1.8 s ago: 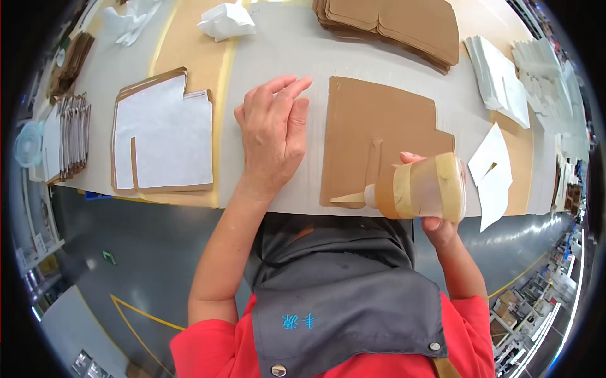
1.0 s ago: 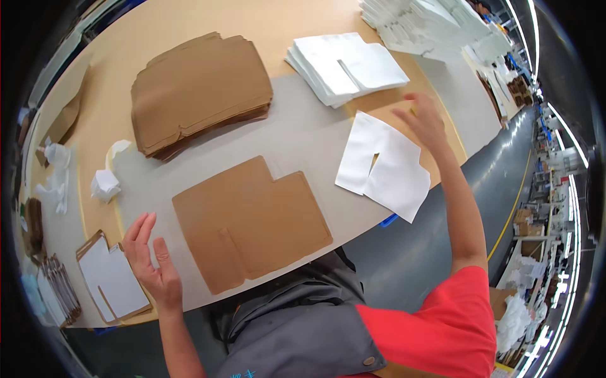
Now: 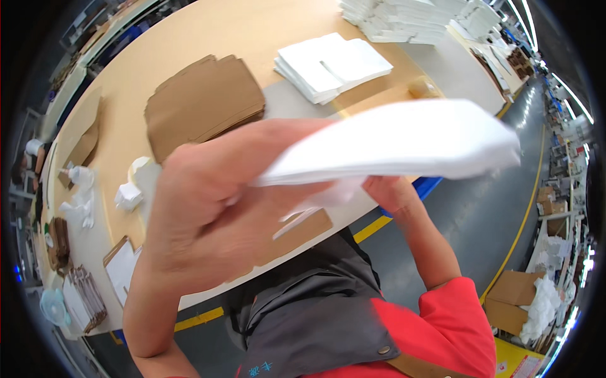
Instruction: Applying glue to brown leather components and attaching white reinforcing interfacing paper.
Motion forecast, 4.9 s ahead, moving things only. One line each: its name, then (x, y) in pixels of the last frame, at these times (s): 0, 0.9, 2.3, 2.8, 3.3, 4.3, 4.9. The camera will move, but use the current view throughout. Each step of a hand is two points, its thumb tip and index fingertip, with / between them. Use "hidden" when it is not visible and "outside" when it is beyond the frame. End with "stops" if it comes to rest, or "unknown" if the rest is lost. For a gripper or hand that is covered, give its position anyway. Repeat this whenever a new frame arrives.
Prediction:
thin bundle of white interfacing sheets: (388, 146) (265, 231) (264, 216) (266, 216) (265, 216) stops
left hand: (318, 172)/(335, 141) (221, 255)/(211, 234) (221, 235)/(212, 215) (228, 236)/(219, 217) (231, 239)/(221, 218) (231, 262)/(220, 238) (233, 261)/(222, 237)
right hand: (386, 166)/(352, 136) (314, 211)/(313, 206) (309, 192)/(311, 191) (312, 192)/(312, 189) (313, 190)/(312, 190) (310, 193)/(312, 188) (309, 196)/(312, 188)

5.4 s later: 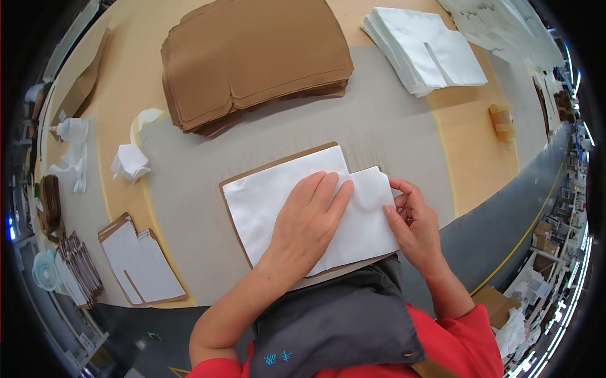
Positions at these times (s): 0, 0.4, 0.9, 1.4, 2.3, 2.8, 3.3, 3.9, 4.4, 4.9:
left hand: (324, 210)/(349, 180) (331, 213)/(348, 181) (363, 252)/(380, 233) (304, 226)/(317, 194) (281, 271)/(272, 230) (298, 286)/(292, 245) (284, 212)/(259, 174) (258, 216)/(222, 181) (233, 221)/(206, 189) (242, 219)/(216, 189)
right hand: (385, 208)/(390, 185) (380, 212)/(392, 189) (403, 232)/(403, 210) (351, 248)/(350, 179) (332, 285)/(313, 227) (336, 295)/(309, 245) (287, 238)/(278, 173) (313, 198)/(319, 139) (279, 182)/(269, 179) (277, 178)/(264, 178)

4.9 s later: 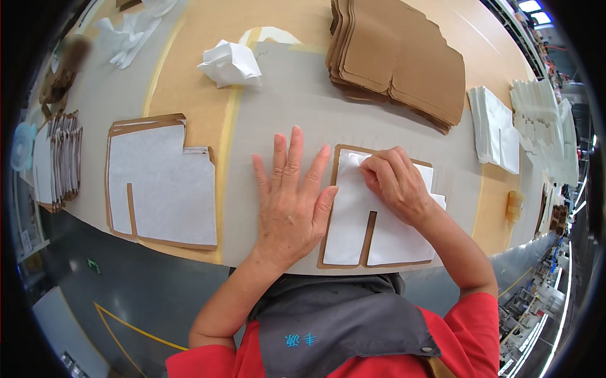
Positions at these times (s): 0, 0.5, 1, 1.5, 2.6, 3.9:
thin bundle of white interfacing sheets: (381, 208) (386, 201) (379, 214) (385, 224) (482, 215) (482, 215)
left hand: (329, 189)/(321, 147) (349, 186)/(348, 180) (319, 172)/(344, 165) (356, 185)/(374, 174) (305, 264)/(331, 252) (320, 200)/(345, 176)
right hand: (370, 168)/(368, 163) (372, 178)/(374, 149) (395, 211)/(397, 212) (398, 243)/(406, 246) (474, 192)/(484, 169) (344, 267)/(336, 245)

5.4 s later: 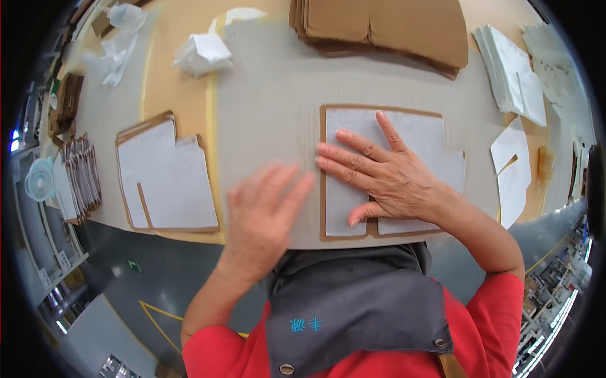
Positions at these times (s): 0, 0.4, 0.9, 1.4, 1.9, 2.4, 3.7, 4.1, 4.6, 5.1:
left hand: (278, 206)/(302, 177) (252, 214)/(277, 180) (330, 213)/(358, 194) (346, 238)/(365, 231) (352, 244)/(365, 231) (351, 246)/(365, 231) (341, 246)/(362, 233) (330, 237)/(353, 223) (322, 199)/(353, 173) (356, 155)/(358, 111)
right hand: (347, 224)/(325, 154) (359, 276)/(323, 229) (389, 249)/(389, 189) (386, 231)/(386, 222) (395, 220)/(399, 218) (427, 192)/(425, 193) (383, 256)/(382, 219) (383, 266)/(384, 217) (374, 262)/(371, 199) (359, 175)/(382, 113)

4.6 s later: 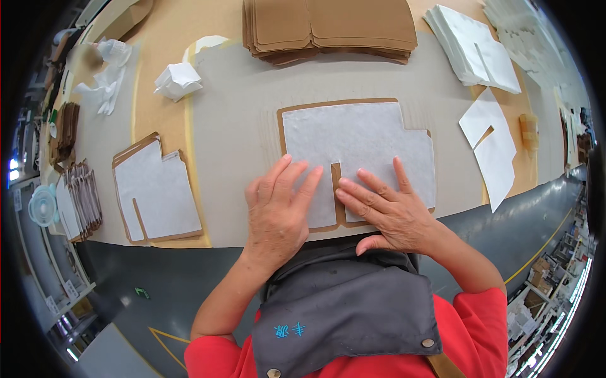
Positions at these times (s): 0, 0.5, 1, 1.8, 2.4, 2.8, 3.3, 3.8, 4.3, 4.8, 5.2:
brown leather panel: (336, 175) (336, 175) (336, 175) (334, 175) (324, 215) (153, 235) (135, 213) stops
single white interfacing sheet: (357, 159) (357, 159) (357, 159) (358, 159) (352, 172) (175, 200) (152, 193) stops
brown leather panel: (329, 23) (329, 23) (329, 23) (329, 23) (329, 23) (329, 23) (329, 23) outside (358, 24) (351, 150) (349, 165)
left hand: (291, 197)/(316, 169) (320, 152)/(314, 111) (391, 207)/(404, 161) (367, 242)/(375, 191) (301, 192)/(264, 157) (148, 223)/(141, 206) (128, 198)/(115, 188) (204, 98)/(200, 79) (288, 43)/(297, 23) (288, 146)/(289, 109) (304, 167)/(300, 150)
right hand: (354, 255)/(341, 192) (324, 170)/(338, 108) (412, 114)/(421, 70) (372, 108)/(380, 90) (401, 123)/(417, 115) (176, 151)/(188, 134) (293, 44)/(293, 34) (312, 31)/(315, 32) (374, 56)/(404, 11) (430, 125)/(429, 127) (413, 143)/(431, 147)

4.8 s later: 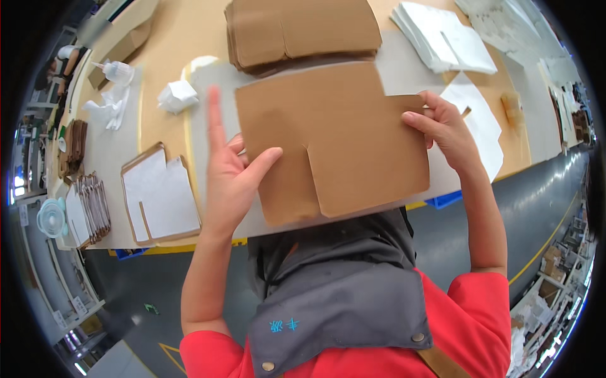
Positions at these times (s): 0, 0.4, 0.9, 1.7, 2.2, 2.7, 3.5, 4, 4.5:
glue squeeze bottle with tape bands: (512, 108) (512, 108) (514, 110) (542, 124) (434, 109) (349, 130) (349, 152) (393, 149) (440, 140)
brown leather panel: (329, 144) (335, 163) stops
left hand: (270, 141)/(269, 111) (293, 166)/(288, 151) (371, 169)/(381, 130) (360, 222)/(364, 171) (299, 175)/(275, 136) (297, 182)/(285, 155) (298, 183)/(287, 156) (295, 184)/(285, 157) (287, 186)/(280, 160)
right hand: (402, 115)/(404, 118) (393, 136)/(412, 138) (494, 104)/(512, 92) (548, 129)/(536, 103) (447, 125)/(438, 86) (332, 188)/(349, 95) (325, 197)/(346, 126) (365, 194)/(397, 123) (408, 167)/(451, 115)

